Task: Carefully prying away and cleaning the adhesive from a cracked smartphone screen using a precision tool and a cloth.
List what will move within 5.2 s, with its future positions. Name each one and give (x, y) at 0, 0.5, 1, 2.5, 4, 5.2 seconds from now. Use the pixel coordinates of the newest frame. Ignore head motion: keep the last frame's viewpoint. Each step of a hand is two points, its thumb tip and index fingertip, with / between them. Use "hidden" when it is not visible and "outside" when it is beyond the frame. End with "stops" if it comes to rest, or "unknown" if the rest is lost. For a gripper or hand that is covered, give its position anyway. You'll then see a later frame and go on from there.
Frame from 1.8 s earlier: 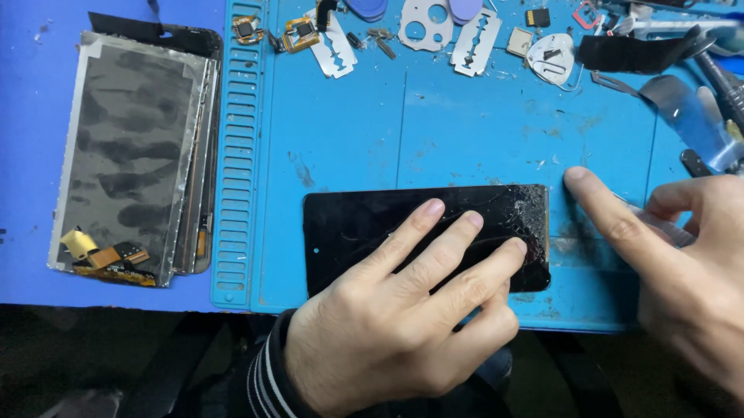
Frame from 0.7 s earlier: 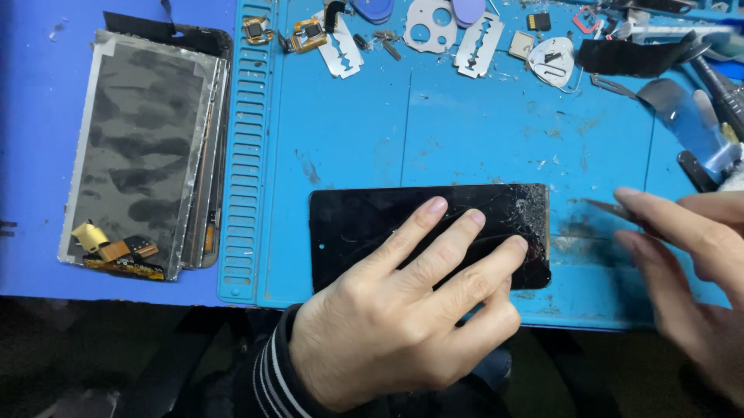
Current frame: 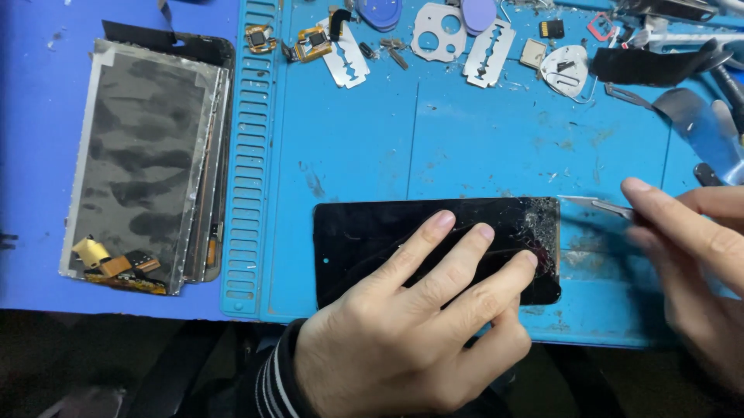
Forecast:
cracked black smartphone screen: (437, 254) (444, 253) (447, 258) (458, 265) (449, 261) (430, 243)
metal scalpel: (663, 223) (638, 231) (642, 235) (688, 227) (652, 235) (639, 236)
left hand: (509, 301)/(494, 312) (516, 301)/(496, 311) (520, 310)/(499, 317) (537, 328)/(518, 238) (491, 316)/(507, 271) (524, 277)/(533, 255)
right hand: (648, 244)/(633, 188) (619, 263)/(608, 208) (615, 252)/(622, 205) (658, 240)/(665, 194) (650, 255)/(610, 224) (621, 245)/(581, 218)

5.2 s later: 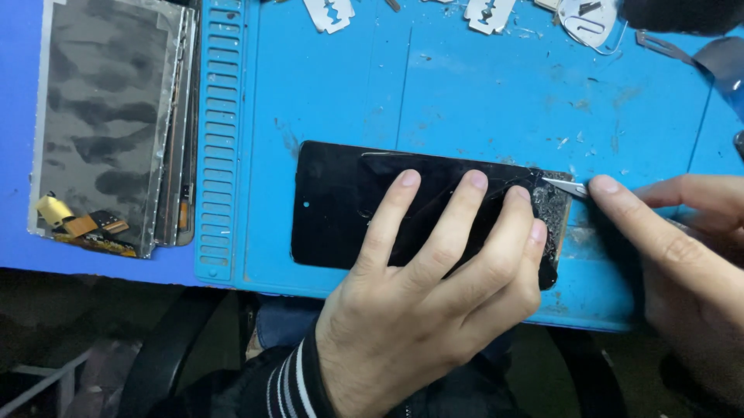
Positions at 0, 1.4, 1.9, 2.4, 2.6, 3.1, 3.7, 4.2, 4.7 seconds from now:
metal scalpel: (658, 218) (640, 226) (643, 231) (644, 226) (642, 225) (641, 226) (650, 225) (646, 219) (647, 227)
left hand: (527, 255)/(538, 230) (522, 257)/(529, 241) (523, 257)/(525, 240) (519, 257)/(523, 242) (518, 260)/(525, 245) (516, 266)/(531, 237) (520, 258)/(527, 236) stops
right hand: (637, 228)/(596, 197) (638, 258)/(577, 189) (643, 283)/(577, 196) (624, 229)/(582, 197) (622, 223)/(577, 193) (643, 263)/(574, 189) (635, 233)/(586, 199) (622, 222)/(585, 187) (634, 254)/(585, 196)

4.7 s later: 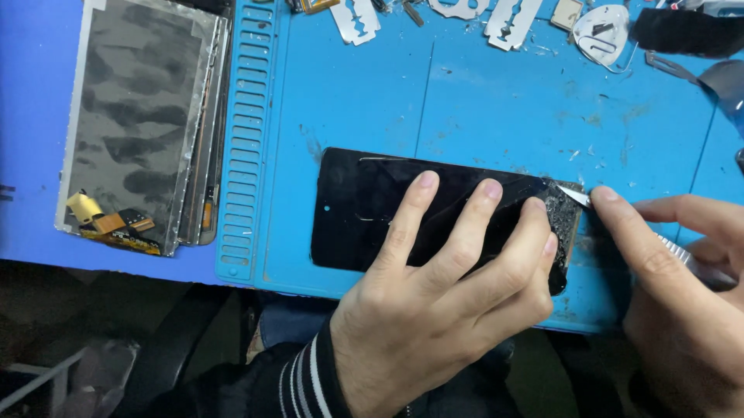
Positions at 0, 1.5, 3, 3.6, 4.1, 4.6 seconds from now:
cracked black smartphone screen: (446, 221) (445, 220) (453, 221) (463, 230) stops
metal scalpel: (660, 240) (655, 232) (734, 219) (658, 221) (646, 220) (705, 216)
left hand: (532, 265)/(542, 244) (538, 262)/(541, 248) (534, 287)/(548, 257) (537, 290)/(558, 255) (538, 285)/(562, 258) (541, 288)/(559, 262)
right hand: (645, 267)/(600, 207) (639, 238)/(592, 198) (691, 226)/(705, 179) (623, 224)/(580, 192) (613, 190)/(598, 172) (645, 194)/(654, 169)

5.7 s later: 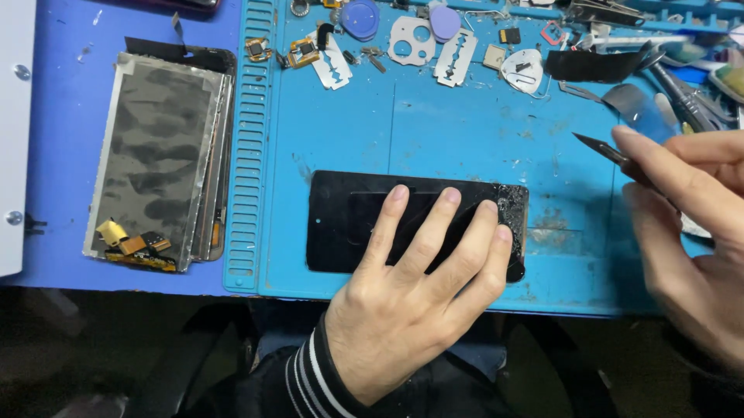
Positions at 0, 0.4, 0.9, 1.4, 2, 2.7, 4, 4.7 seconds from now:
cracked black smartphone screen: (417, 226) (414, 218) (409, 213) stops
metal scalpel: (658, 188) (621, 198) (619, 202) (629, 202) (606, 205) (603, 203) (601, 205) (592, 206)
left hand: (484, 271)/(501, 234) (494, 247)/(499, 225) (492, 232)/(498, 215) (498, 235)/(497, 217) (491, 239)/(495, 222) (491, 241)/(489, 228) stops
right hand: (649, 204)/(624, 136) (620, 216)/(580, 176) (635, 238)/(594, 193) (613, 218)/(607, 204) (610, 237)/(570, 202) (605, 243)/(563, 199) (594, 247)/(553, 204) (584, 243)/(550, 200)

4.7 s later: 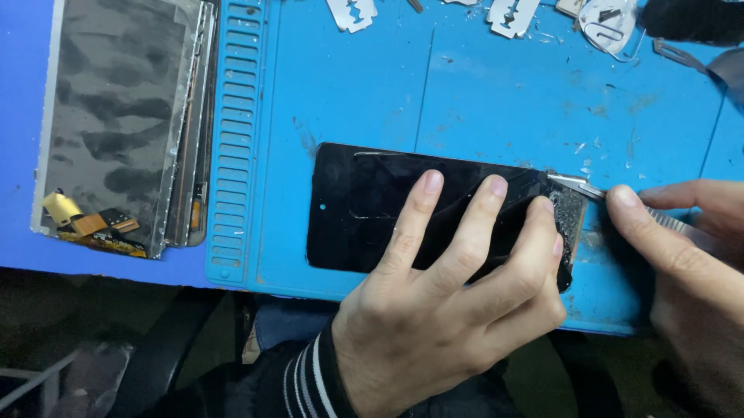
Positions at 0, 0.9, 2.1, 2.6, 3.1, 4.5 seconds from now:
cracked black smartphone screen: (446, 216) (451, 220) (493, 252) (505, 242) (519, 269) (467, 305)
metal scalpel: (660, 218) (711, 208) outside outside outside outside
left hand: (539, 256)/(546, 246) (553, 262)/(547, 247) (518, 337)/(534, 313) (543, 317)/(557, 189) (520, 294)/(673, 219) (475, 347)/(604, 159)
right hand: (642, 259)/(609, 208) (685, 248)/(680, 183) (725, 311)/(736, 262) outside outside outside

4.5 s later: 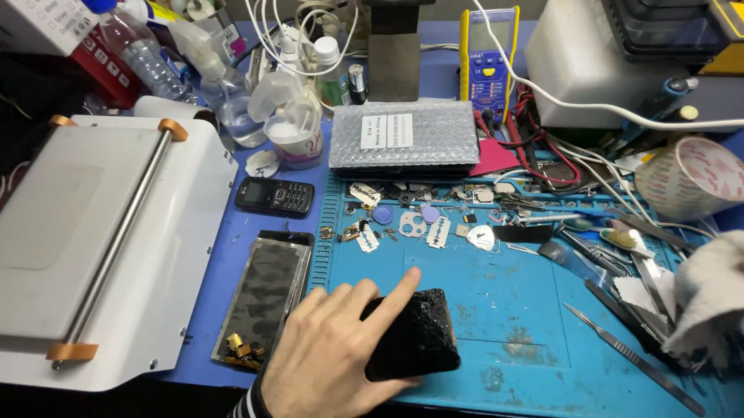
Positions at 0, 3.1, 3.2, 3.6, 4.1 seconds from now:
cracked black smartphone screen: (393, 337) (374, 326) stops
white cleaning cloth: (711, 290) hidden outside outside outside
left hand: (415, 382)/(412, 269) outside/(298, 382) outside outside outside

